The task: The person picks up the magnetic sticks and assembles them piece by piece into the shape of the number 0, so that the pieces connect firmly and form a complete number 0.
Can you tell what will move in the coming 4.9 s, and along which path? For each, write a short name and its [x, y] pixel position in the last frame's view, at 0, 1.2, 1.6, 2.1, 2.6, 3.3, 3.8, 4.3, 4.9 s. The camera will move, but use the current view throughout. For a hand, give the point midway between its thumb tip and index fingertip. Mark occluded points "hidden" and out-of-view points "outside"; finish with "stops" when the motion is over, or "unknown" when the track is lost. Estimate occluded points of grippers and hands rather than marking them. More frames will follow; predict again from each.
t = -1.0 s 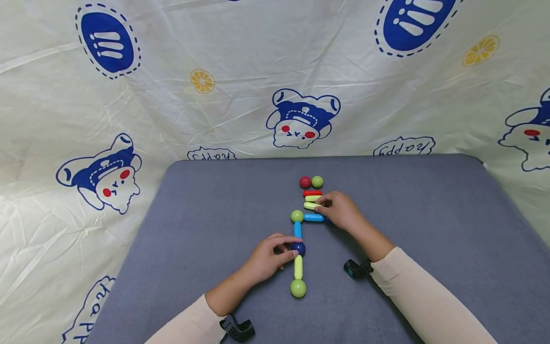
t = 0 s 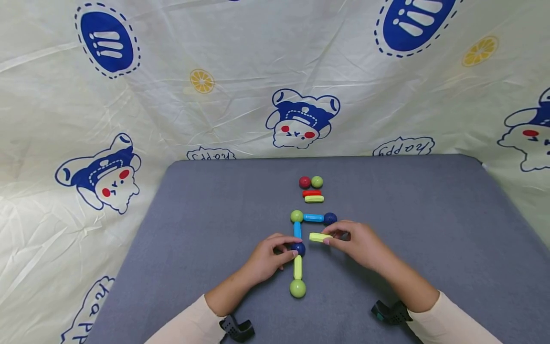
yellow-green magnetic stick: [320, 237] [314, 276] [314, 282] stops
right hand: [331, 236] [324, 274] [325, 278] [325, 279] [325, 275] [337, 233] [338, 202] [332, 183] [325, 181]

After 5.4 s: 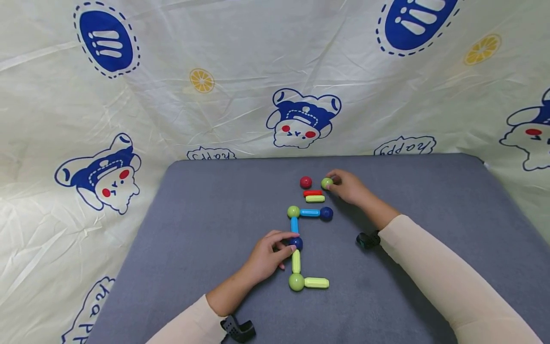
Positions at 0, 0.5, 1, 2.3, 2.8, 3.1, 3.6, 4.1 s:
green magnetic ball: [327, 183] [341, 197] [343, 229] [335, 284] stops
right hand: [335, 181] [349, 195] [350, 227] [343, 281] [343, 281] [341, 266] [334, 223] [329, 200]

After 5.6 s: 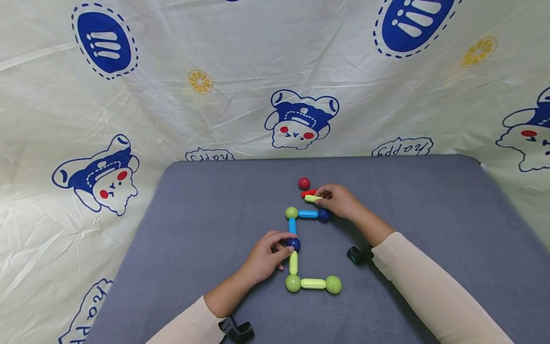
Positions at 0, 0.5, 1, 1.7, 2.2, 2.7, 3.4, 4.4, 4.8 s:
yellow-green magnetic stick: [314, 199] [322, 197] [331, 215] [330, 253] [332, 261] stops
left hand: [306, 242] [306, 242] [306, 241] [305, 241] [306, 241] [306, 241] [305, 241] [300, 202] [305, 184]
right hand: [324, 199] [331, 196] [339, 216] [338, 247] [338, 255] stops

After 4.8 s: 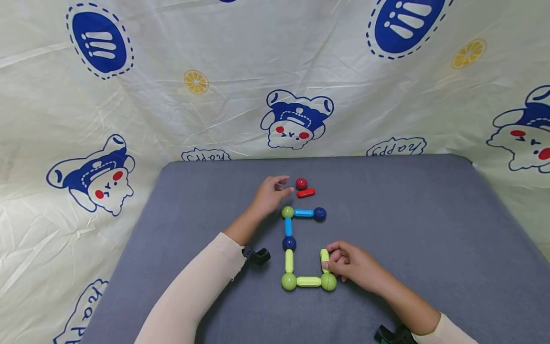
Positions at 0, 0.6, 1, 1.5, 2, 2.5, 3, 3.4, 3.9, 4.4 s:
red magnetic ball: [301, 183] [301, 184] [302, 183] [304, 182] [319, 216] [320, 237] [321, 240] stops
left hand: [301, 183] [312, 180] [313, 181] [314, 182] [328, 215] [331, 235] [332, 239] stops
right hand: [332, 255] [333, 257] [335, 260] [334, 265] stops

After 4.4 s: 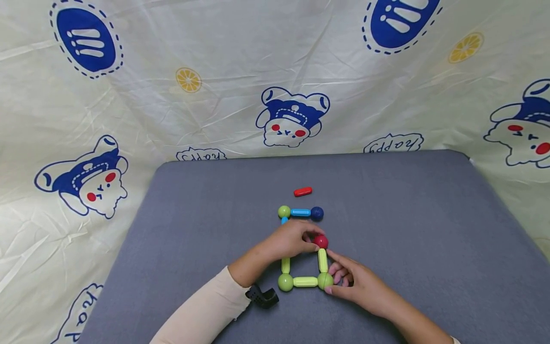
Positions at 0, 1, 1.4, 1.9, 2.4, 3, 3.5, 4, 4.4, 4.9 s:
red magnetic stick: [302, 191] [302, 191] [302, 191] [303, 191] [302, 191] [308, 191] [313, 209] [320, 222] stops
left hand: [330, 240] [313, 199] [308, 189] [313, 189] [312, 191] [317, 192] [322, 209] [329, 222] [329, 224] [325, 228]

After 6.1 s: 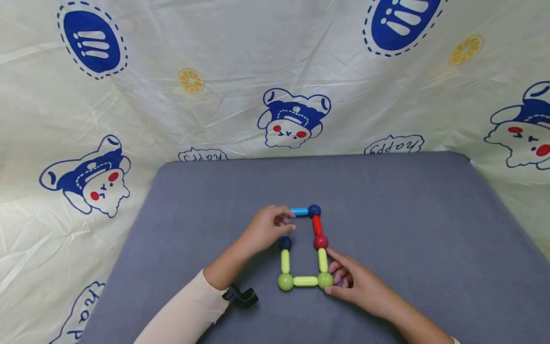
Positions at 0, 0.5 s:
left hand: [305, 221] [298, 238]

